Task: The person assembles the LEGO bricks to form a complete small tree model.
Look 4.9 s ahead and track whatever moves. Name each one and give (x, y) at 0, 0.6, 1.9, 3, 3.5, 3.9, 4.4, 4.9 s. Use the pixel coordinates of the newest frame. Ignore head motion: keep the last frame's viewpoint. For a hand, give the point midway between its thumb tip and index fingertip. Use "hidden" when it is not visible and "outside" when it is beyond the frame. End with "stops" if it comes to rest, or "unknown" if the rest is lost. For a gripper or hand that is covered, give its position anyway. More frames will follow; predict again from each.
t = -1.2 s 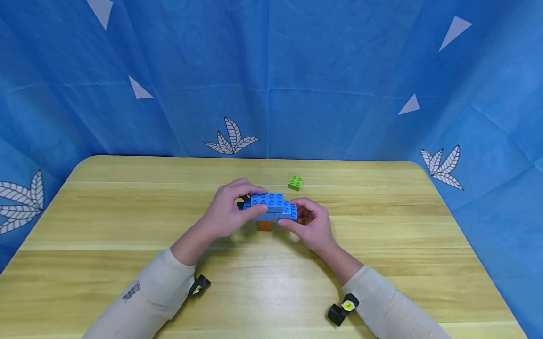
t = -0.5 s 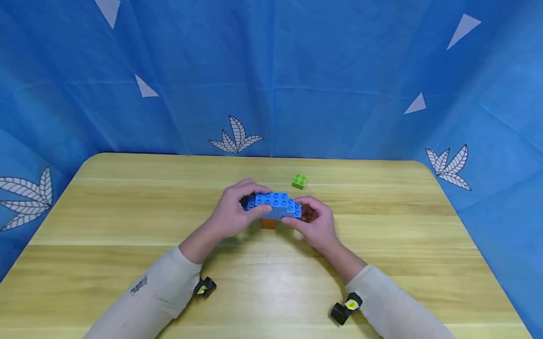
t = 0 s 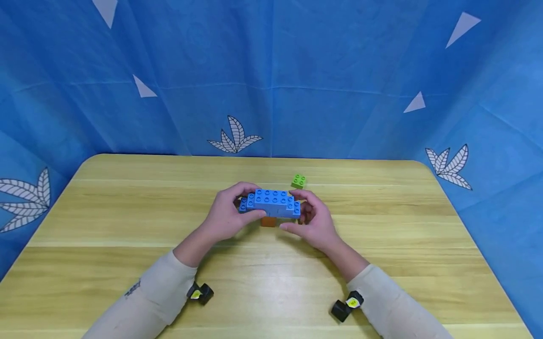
blue and orange LEGO tree model: (270, 207) (271, 208) (272, 206) (272, 207) (273, 207) (273, 206) (272, 201) (272, 195)
small green LEGO brick: (299, 181) (299, 181) (295, 176) (273, 192) (274, 192) (274, 192) (274, 182) (271, 173)
left hand: (266, 201) (265, 203) (267, 201) (267, 200) (267, 201) (265, 202) (251, 201) (252, 196)
right hand: (288, 208) (304, 185) (298, 178) (274, 191) (274, 193) (293, 204) (297, 203) (295, 196)

